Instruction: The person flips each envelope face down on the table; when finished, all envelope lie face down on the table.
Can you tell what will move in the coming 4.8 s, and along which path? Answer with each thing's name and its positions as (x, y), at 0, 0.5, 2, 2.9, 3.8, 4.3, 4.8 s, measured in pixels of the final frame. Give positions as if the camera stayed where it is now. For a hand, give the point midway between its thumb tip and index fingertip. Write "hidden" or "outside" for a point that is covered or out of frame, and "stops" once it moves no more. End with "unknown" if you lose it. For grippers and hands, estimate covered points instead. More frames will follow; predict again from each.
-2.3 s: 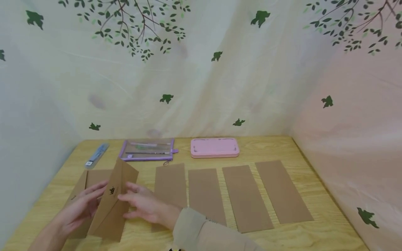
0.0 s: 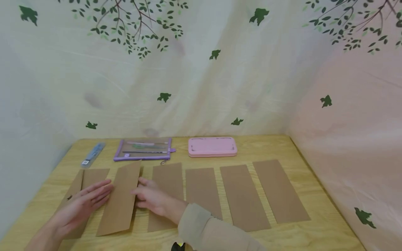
left hand: (107, 185) (107, 186) (103, 181) (71, 185) stops
right hand: (134, 185) (137, 183) (131, 172) (104, 188) (95, 193) (100, 191) unknown

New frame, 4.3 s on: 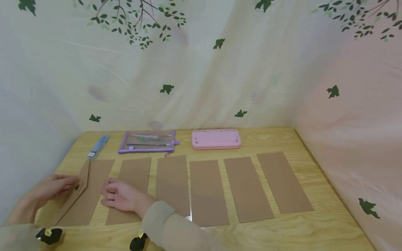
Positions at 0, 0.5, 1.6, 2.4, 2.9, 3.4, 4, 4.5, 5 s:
brown paper envelope: (85, 191) (85, 191) (81, 190) (85, 188) (87, 187) (91, 187) (93, 187) (91, 188) (89, 190)

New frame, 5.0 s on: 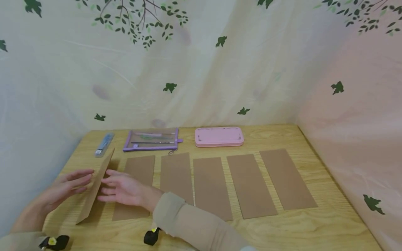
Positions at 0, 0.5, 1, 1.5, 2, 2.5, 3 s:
left hand: (95, 175) (84, 175) (79, 176) (81, 177) (83, 177) (87, 177) (92, 166)
right hand: (104, 176) (109, 180) (109, 182) (110, 184) (110, 185) (108, 185) (129, 159)

